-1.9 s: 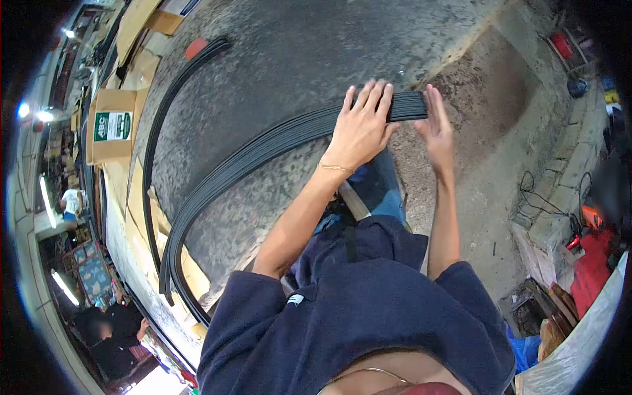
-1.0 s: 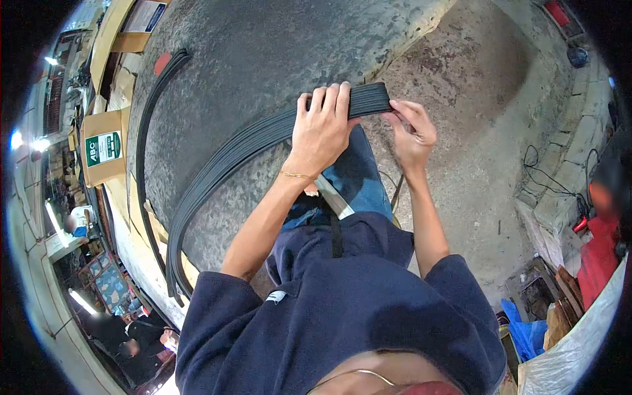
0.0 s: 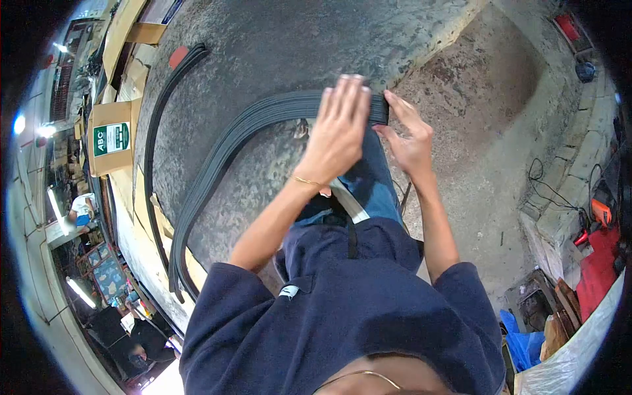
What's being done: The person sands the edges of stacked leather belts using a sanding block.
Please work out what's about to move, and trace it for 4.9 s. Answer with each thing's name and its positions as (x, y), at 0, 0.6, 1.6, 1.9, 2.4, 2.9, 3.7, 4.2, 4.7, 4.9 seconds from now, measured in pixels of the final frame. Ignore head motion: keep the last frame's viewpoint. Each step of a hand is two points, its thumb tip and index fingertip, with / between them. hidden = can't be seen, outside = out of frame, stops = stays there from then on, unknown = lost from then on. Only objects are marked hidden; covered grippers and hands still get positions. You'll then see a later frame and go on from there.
stack of black leather belts: (242, 128) (239, 128) (231, 137) (230, 139) (217, 165) (218, 182) (227, 181) (230, 138) (242, 130) (241, 129)
folded yellow and red sandpaper block: (164, 223) (164, 223) (164, 223) (164, 223) (164, 223) (164, 223) (119, 155) (474, 112) (379, 97) (387, 91)
left hand: (359, 124)/(363, 87) (370, 126)/(372, 93) (367, 120)/(374, 95) (366, 120)/(376, 96) (373, 123)/(373, 96) (387, 118)/(382, 102) (390, 109)/(385, 88) (368, 122)/(373, 92) (365, 119)/(367, 97) (368, 118)/(371, 89)
right hand: (377, 126)/(387, 93) (381, 123)/(387, 93) (385, 125)/(389, 118) (388, 124)/(390, 117) (395, 124)/(394, 116) (169, 190)/(162, 184) (117, 166)/(109, 156) (465, 116)/(474, 114) (386, 126)/(387, 96) (397, 124)/(399, 89)

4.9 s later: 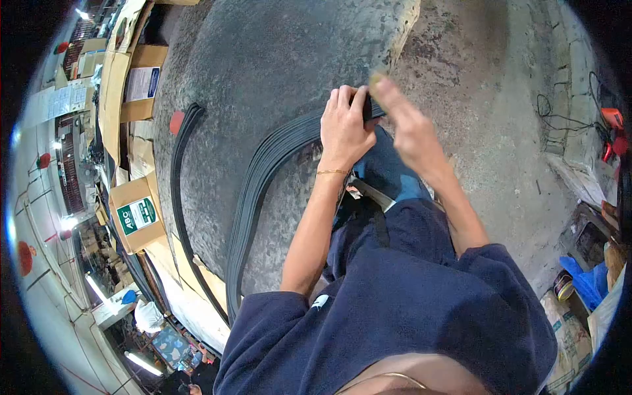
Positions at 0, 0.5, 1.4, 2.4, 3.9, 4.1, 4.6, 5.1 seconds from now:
folded yellow and red sandpaper block: (380, 87) (404, 94) (390, 97) (383, 96) (387, 85) (386, 85) (377, 90) (389, 88)
right hand: (401, 113)/(389, 80) (417, 118)/(407, 84) (395, 116)/(389, 92) (397, 106)/(387, 91) (394, 97)/(384, 83) (397, 99)/(387, 82) (398, 103)/(384, 87) (401, 104)/(389, 90)

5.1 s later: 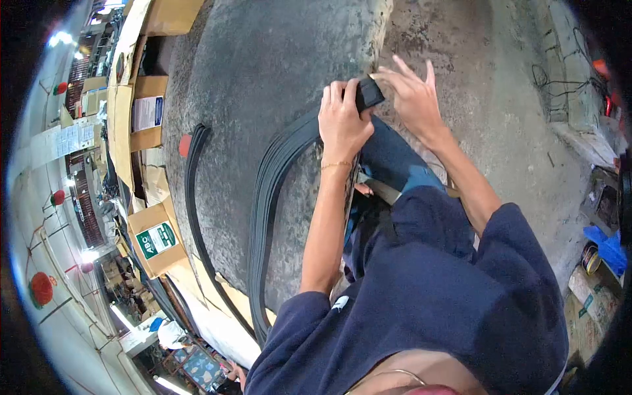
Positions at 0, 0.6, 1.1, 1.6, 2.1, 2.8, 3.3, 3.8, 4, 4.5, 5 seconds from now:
folded yellow and red sandpaper block: (377, 77) (385, 85) (382, 93) (394, 77) (368, 103) (375, 95) (366, 100) (367, 84) (369, 83) (364, 88) (368, 76)
left hand: (368, 108)/(356, 79) (368, 109)/(357, 81) (366, 107)/(356, 79) (354, 101)/(345, 70) (350, 104)/(341, 72) (343, 106)/(343, 73) (346, 103)/(341, 73) (355, 101)/(344, 73) (355, 96)/(344, 68) (356, 106)/(344, 76) (358, 103)/(341, 74)
right hand: (390, 89)/(376, 78) (398, 99)/(383, 86) (406, 103)/(387, 85) (411, 88)/(400, 74) (378, 114)/(361, 89) (388, 116)/(375, 81) (374, 120)/(359, 89) (388, 111)/(373, 88) (383, 102)/(366, 83) (378, 106)/(362, 87) (389, 100)/(374, 74)

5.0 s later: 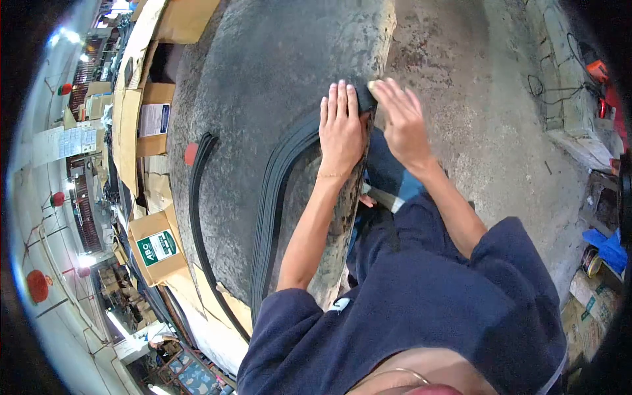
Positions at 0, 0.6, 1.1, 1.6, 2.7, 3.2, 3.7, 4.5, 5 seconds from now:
stack of black leather belts: (273, 178) (272, 180) (273, 179) (273, 182) (274, 179) (275, 179) (279, 175) stops
folded yellow and red sandpaper block: (374, 89) (372, 98) (370, 104) (369, 95) (360, 83) (369, 89) (380, 103) (391, 121) (390, 124)
left hand: (363, 115)/(348, 87) (363, 110)/(343, 83) (362, 110)/(343, 81) (365, 118)/(347, 88) (366, 117)/(347, 88) (367, 112)/(347, 85) (362, 122)/(355, 94) (364, 128)/(361, 96) (366, 129)/(361, 97)
right hand: (394, 111)/(380, 87) (386, 118)/(371, 94) (385, 120)/(370, 94) (385, 120)/(373, 92) (372, 99)/(364, 73) (381, 103)/(371, 79) (384, 119)/(386, 108) (401, 124)/(387, 116) (406, 132)/(390, 121)

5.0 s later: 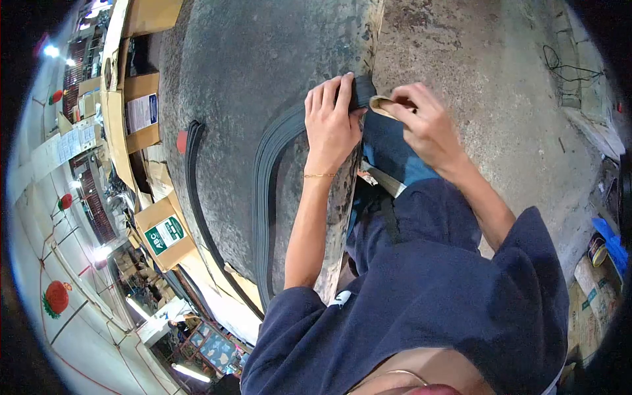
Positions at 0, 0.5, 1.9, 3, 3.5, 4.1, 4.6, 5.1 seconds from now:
folded yellow and red sandpaper block: (386, 107) (394, 79) (377, 97) (371, 78) (371, 77) (392, 65) (378, 62) (377, 62)
left hand: (358, 110)/(350, 74) (364, 108)/(351, 73) (367, 105)/(349, 75) stops
right hand: (406, 115)/(385, 104) (402, 98)/(388, 82) (394, 104)/(371, 99) (392, 86)/(370, 83) (403, 81)/(380, 72) (411, 68)/(397, 68) (406, 69)/(380, 62) (391, 75)/(369, 64)

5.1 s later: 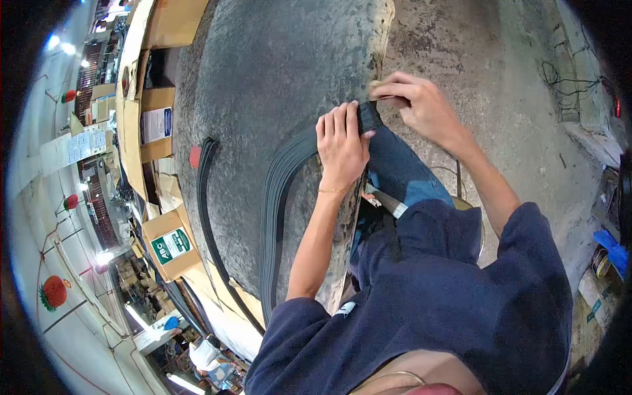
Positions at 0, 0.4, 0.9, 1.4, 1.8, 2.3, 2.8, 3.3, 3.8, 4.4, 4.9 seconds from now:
folded yellow and red sandpaper block: (380, 91) (373, 91) (383, 114) (395, 124) (401, 128) (392, 120) (396, 126) (400, 120) (395, 128) (383, 119) (384, 128)
right hand: (392, 102)/(372, 93) (395, 99)/(372, 99) (404, 119)/(382, 111) (405, 129)/(385, 122) (407, 133)/(392, 121) (397, 129)/(383, 119) (404, 133)/(390, 125) (403, 135)/(389, 124) (410, 135)/(394, 129) (398, 133)/(375, 114) (391, 136)/(387, 123)

